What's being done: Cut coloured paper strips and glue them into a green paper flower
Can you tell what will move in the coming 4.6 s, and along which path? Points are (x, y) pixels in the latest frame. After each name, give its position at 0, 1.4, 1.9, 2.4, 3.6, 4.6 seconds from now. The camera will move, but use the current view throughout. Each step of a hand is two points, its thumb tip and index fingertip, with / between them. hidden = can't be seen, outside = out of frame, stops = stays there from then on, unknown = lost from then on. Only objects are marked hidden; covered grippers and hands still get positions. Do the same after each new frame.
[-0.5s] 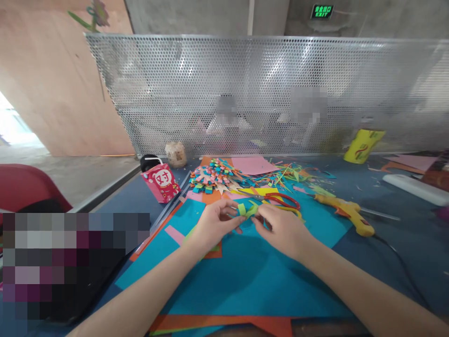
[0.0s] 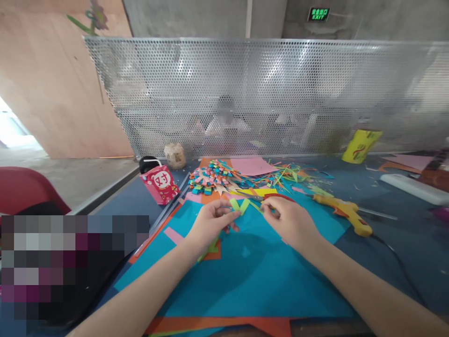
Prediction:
small folded green paper strip: (241, 206) (221, 193) (223, 193) (219, 190) (248, 219) (253, 217)
left hand: (244, 213)/(234, 208) (225, 198)/(218, 198) (226, 198)/(219, 199) (221, 196)/(220, 192) (245, 222)/(244, 223) (245, 220)/(242, 222)

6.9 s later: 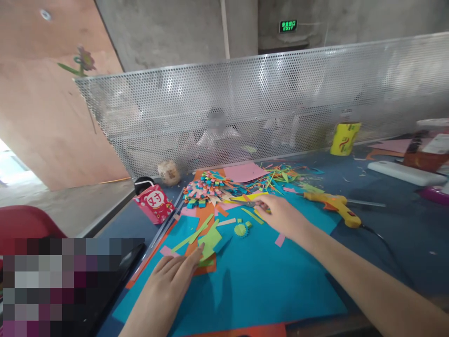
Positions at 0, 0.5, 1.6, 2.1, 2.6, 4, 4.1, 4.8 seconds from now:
yellow hot glue gun: (338, 205) (338, 205) (321, 198) (248, 198) (242, 204) (309, 185) (313, 194) (328, 201)
long green paper strip: hidden hidden (215, 222) (211, 220) (212, 220) (223, 223) (229, 225) (249, 213)
jagged green paper sheet offcut: (210, 242) (193, 230) hidden hidden hidden hidden hidden (199, 218)
left hand: (191, 271)/(203, 249) (177, 246)/(173, 229) (216, 225)/(215, 217) (208, 216)/(201, 212) (207, 215)/(201, 212) (218, 215)/(215, 210) (223, 215)/(220, 209) (250, 215)/(249, 210)
right hand: (258, 208)/(252, 204) (261, 205)/(255, 203) (309, 194)/(323, 198) (258, 208)/(261, 200) (257, 211)/(259, 210) (304, 188)/(316, 184) (312, 190)/(324, 187) (250, 220)/(254, 222)

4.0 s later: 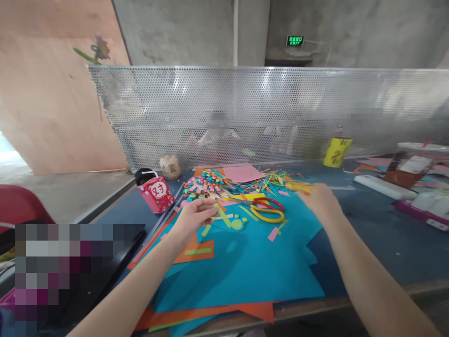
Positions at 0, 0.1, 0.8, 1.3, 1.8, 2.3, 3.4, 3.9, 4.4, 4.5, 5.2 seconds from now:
yellow hot glue gun: (302, 188) (305, 197) (317, 203) stops
long green paper strip: (223, 215) (229, 217) (248, 208) (255, 205) (259, 200) (258, 201) (255, 202) (253, 205) (260, 207) (260, 209) (254, 209)
left hand: (220, 208)/(216, 203) (225, 208)/(222, 202) (248, 210)/(247, 206) (240, 225)/(241, 209) (242, 218)/(244, 209) (241, 210)/(238, 196) (237, 212)/(239, 202) (242, 211)/(240, 202) (238, 212)/(243, 206) (237, 214)/(246, 209) (236, 215)/(245, 209)
right hand: (298, 192)/(308, 189) (304, 194)/(315, 193) (247, 216)/(250, 217) (256, 202)/(262, 205) (261, 195)/(268, 200) (262, 196)/(264, 198) (270, 196)/(268, 197) (266, 199)/(263, 200) (261, 210)/(261, 200) (259, 215)/(260, 201) (260, 213)/(257, 206)

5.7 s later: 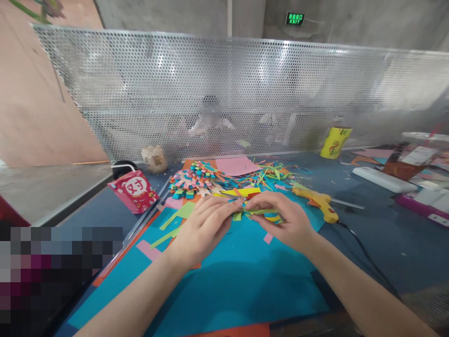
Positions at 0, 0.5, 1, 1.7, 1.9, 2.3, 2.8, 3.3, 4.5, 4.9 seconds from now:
yellow hot glue gun: (320, 200) (320, 200) (320, 200) (320, 200) (320, 200) (320, 200) (320, 200) (320, 200) (309, 187) (250, 183)
long green paper strip: (248, 213) (244, 208) (249, 202) (247, 200) (247, 200) (249, 204) (244, 218) (240, 214) (227, 207) (223, 206)
left hand: (227, 218)/(241, 205) (233, 215)/(232, 192) (243, 218)/(236, 197) (241, 218)/(235, 197) (241, 217)/(234, 197) (241, 217)/(234, 195) (236, 206)/(236, 200) (236, 208)/(230, 196) (219, 203)/(214, 197) (217, 200)/(211, 197)
right hand: (254, 217)/(250, 206) (253, 213)/(253, 191) (252, 207)/(253, 209) (249, 210)/(251, 190) (249, 210)/(251, 190) (249, 212)/(248, 192) (252, 216)/(242, 212) (252, 220)/(243, 216) (309, 190)/(325, 196) (263, 198)/(265, 183)

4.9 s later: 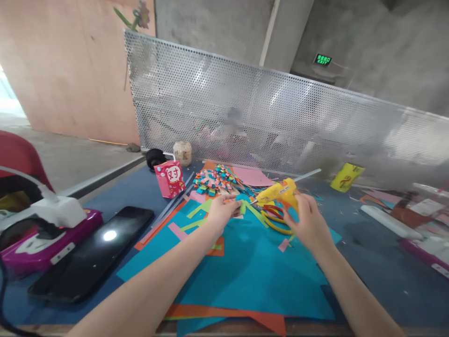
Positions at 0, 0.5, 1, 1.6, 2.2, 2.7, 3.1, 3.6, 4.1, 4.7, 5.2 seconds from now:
yellow hot glue gun: (279, 192) (277, 193) (278, 193) (279, 195) (312, 212) (341, 227) stops
long green paper strip: (248, 207) (250, 207) (250, 208) (249, 206) (252, 208) (260, 212) (265, 218) stops
left hand: (245, 201)/(238, 196) (246, 202)/(239, 197) (244, 201)/(238, 196) (243, 200)/(239, 196) (244, 202)/(240, 198) (255, 205)/(250, 197) (262, 212)/(258, 204) (267, 215)/(261, 206) (260, 213)/(257, 206) stops

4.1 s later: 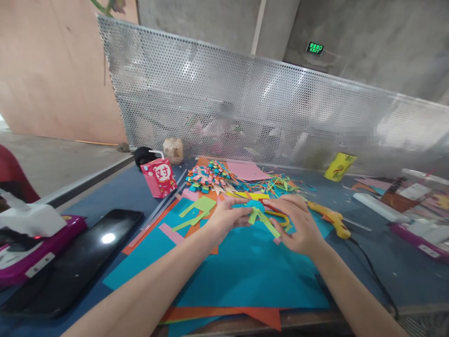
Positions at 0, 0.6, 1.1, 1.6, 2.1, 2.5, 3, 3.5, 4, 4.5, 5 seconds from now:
long green paper strip: (260, 214) (258, 213) (257, 213) (257, 212) (256, 213) (256, 214) (256, 213) (256, 212) (251, 217) (251, 207) (257, 202)
left hand: (253, 209)/(249, 202) (252, 208)/(248, 202) (253, 208)/(248, 202) (251, 208)/(249, 205) (250, 210)/(248, 208) (250, 211)/(248, 210) (250, 211)/(248, 210) (251, 211)/(248, 211) (250, 208)/(251, 208) (251, 197)/(255, 210) (257, 213)/(253, 204)
right hand: (275, 219)/(268, 205) (274, 220)/(268, 211) (271, 221)/(265, 218) (270, 220)/(271, 212) (273, 234)/(268, 232) (270, 225)/(262, 218) (267, 223)/(260, 214) (271, 217)/(270, 207) (274, 211)/(268, 203) (273, 212)/(270, 213) (269, 213)/(267, 212)

